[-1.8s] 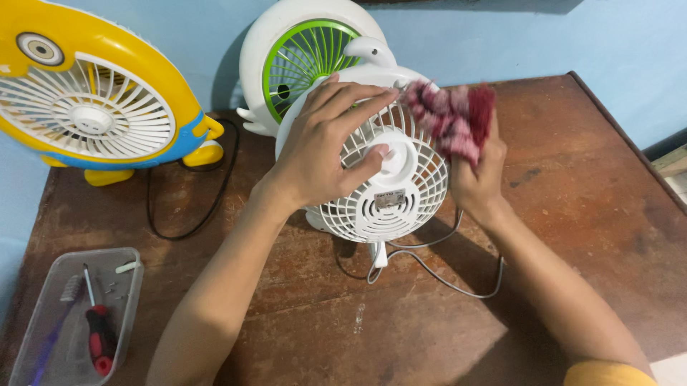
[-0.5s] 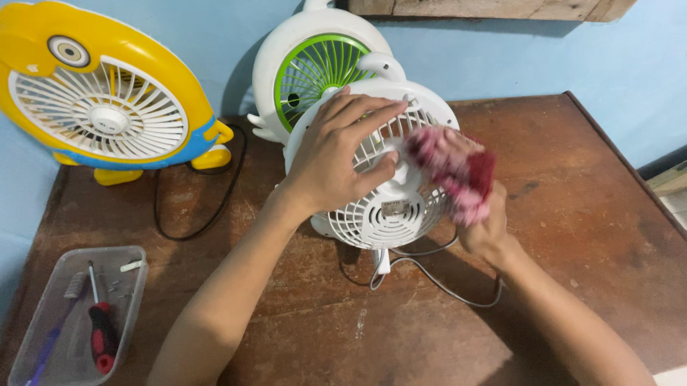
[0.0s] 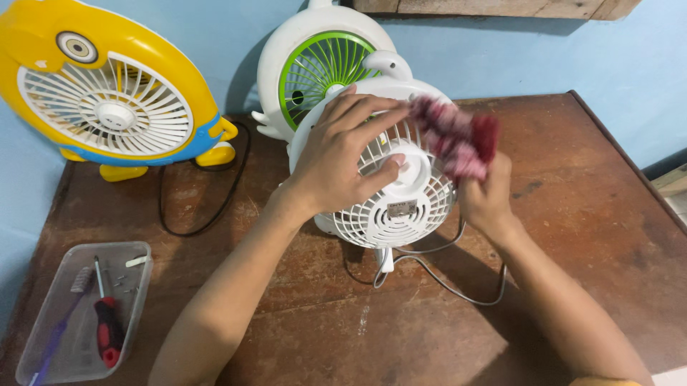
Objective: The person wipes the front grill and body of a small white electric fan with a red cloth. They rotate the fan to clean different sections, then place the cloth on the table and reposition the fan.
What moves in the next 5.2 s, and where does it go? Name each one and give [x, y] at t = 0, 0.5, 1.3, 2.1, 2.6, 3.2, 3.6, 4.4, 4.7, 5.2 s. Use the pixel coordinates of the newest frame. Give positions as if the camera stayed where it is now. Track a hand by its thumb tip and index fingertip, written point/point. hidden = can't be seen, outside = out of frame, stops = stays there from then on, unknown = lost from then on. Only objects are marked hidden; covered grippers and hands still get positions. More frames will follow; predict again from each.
red and pink cloth: [457, 136] [436, 194] [467, 124] [464, 137] [439, 195] [462, 111] [488, 158] [471, 123] [477, 139] [446, 80]
right hand: [466, 157]/[451, 146] [423, 219]/[424, 190] [469, 151]/[452, 148] [463, 145]/[452, 110] [416, 233]/[421, 191] [466, 137]/[449, 115] [474, 185]/[461, 184] [468, 145]/[457, 140] [475, 164]/[463, 154] [450, 105]/[438, 107]

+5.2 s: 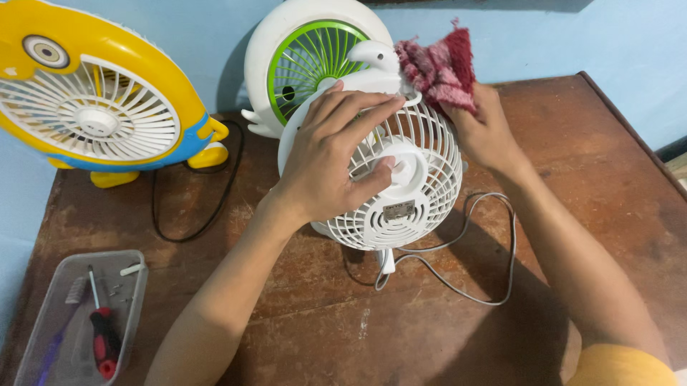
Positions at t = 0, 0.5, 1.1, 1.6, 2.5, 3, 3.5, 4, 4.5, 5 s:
red and pink cloth: [440, 70] [481, 147] [410, 71] [363, 68] [482, 147] [474, 179] [465, 186] [479, 114] [450, 88] [462, 122]
left hand: [390, 166]/[401, 101] [394, 170]/[403, 104] [393, 176]/[395, 114] [392, 174]/[396, 109] [392, 167]/[403, 104] [396, 161]/[401, 102] [392, 158]/[399, 98] [395, 169]/[404, 106] [395, 168]/[401, 103] [392, 173]/[405, 107]
right hand: [445, 97]/[433, 99] [474, 174]/[456, 155] [437, 105]/[412, 77] [383, 81]/[342, 55] [477, 178]/[467, 159] [454, 217]/[454, 180] [451, 212]/[455, 188] [476, 130]/[455, 140] [460, 117]/[442, 103] [458, 172]/[457, 102]

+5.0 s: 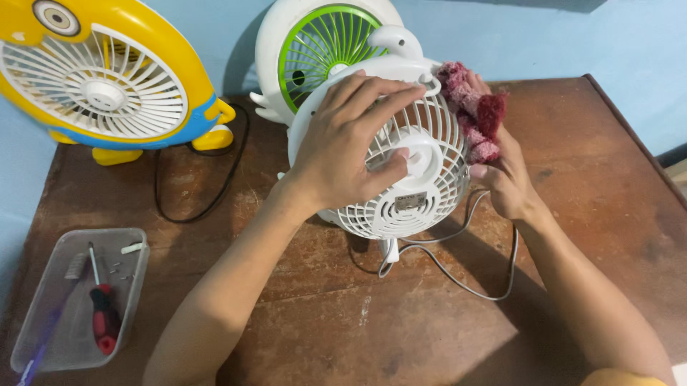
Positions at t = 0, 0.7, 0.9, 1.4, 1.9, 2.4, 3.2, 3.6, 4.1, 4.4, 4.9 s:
red and pink cloth: [472, 109] [461, 93] [460, 143] [447, 132] [448, 185] [477, 112] [438, 197] [461, 110] [456, 175] [461, 139] [499, 56]
left hand: [402, 158]/[418, 90] [401, 153]/[413, 84] [401, 150]/[414, 82] [392, 147]/[411, 85] [394, 150]/[414, 89] [394, 155]/[414, 92] [391, 153]/[411, 95] [393, 158]/[404, 105] [396, 156]/[413, 92] [394, 156]/[413, 98] [394, 161]/[416, 103]
right hand: [466, 160]/[469, 89] [467, 123]/[447, 85] [454, 184]/[439, 153] [426, 178]/[442, 121] [416, 227]/[422, 186] [469, 139]/[453, 136] [399, 248]/[402, 213] [458, 135]/[442, 130] [431, 204]/[438, 171] [464, 161]/[461, 134] [497, 87]/[491, 82]

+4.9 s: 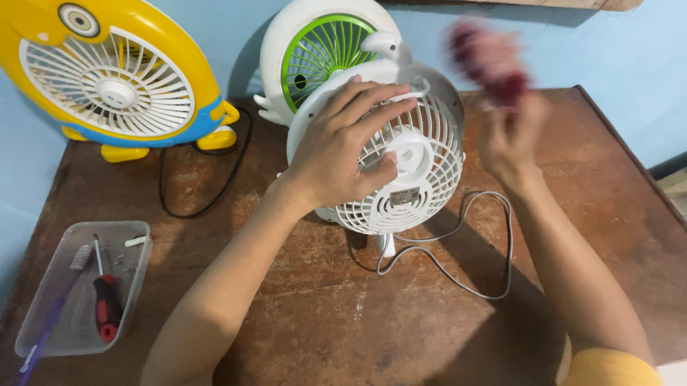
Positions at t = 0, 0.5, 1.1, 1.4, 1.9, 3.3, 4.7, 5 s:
red and pink cloth: [488, 64] [468, 109] [467, 95] [473, 106] [469, 108] [470, 107] [462, 107] [448, 82]
right hand: [487, 93]/[482, 88] [474, 132]/[449, 119] [471, 114]/[450, 113] [472, 130]/[456, 123] [467, 130]/[451, 121] [471, 129]/[455, 110] [466, 130]/[460, 96] [461, 104]/[448, 82]

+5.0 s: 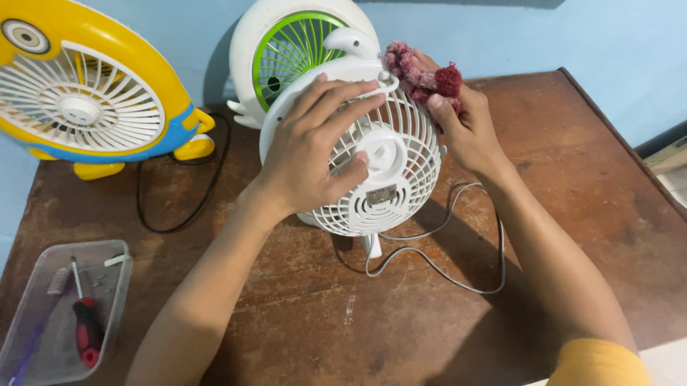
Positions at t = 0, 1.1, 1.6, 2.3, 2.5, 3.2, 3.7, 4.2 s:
red and pink cloth: [423, 77] [447, 105] [417, 69] [429, 79] [417, 73] [429, 78] [441, 92] [438, 83]
left hand: [361, 158]/[381, 98] [365, 151]/[382, 98] [417, 174]/[385, 113] [412, 168]/[383, 107] [412, 163]/[387, 92] [395, 151]/[384, 93] [394, 146]/[382, 91] [393, 157]/[380, 113]
right hand: [437, 100]/[423, 77] [451, 130]/[445, 103] [430, 85]/[417, 70] [442, 95]/[425, 64] [426, 87]/[413, 56] [438, 90]/[431, 96] [440, 113]/[432, 91] [442, 97]/[433, 101]

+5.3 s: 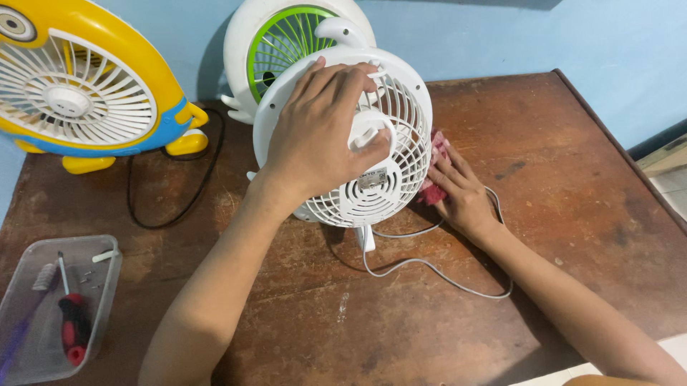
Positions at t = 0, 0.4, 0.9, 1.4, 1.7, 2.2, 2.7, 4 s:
red and pink cloth: [436, 169] [444, 124] [390, 48] [326, 40] [366, 47] [333, 45] [338, 43] [374, 53]
small white electric fan: [347, 137] [347, 137] [345, 140] [341, 141] [347, 143] [345, 148] [340, 144] [357, 156]
left hand: [382, 134]/[372, 73] [387, 140]/[376, 87] [384, 144]/[373, 82] [386, 146]/[367, 95] [389, 151]/[374, 103] [385, 161]/[374, 114] [394, 156]/[332, 68] [343, 70]/[342, 41]
right hand: [432, 192]/[426, 165] [444, 143]/[440, 115] [401, 66]/[384, 29] [333, 52]/[300, 32] [391, 68]/[355, 40] [362, 48]/[333, 9] [371, 42]/[362, 19] [410, 126]/[399, 105]

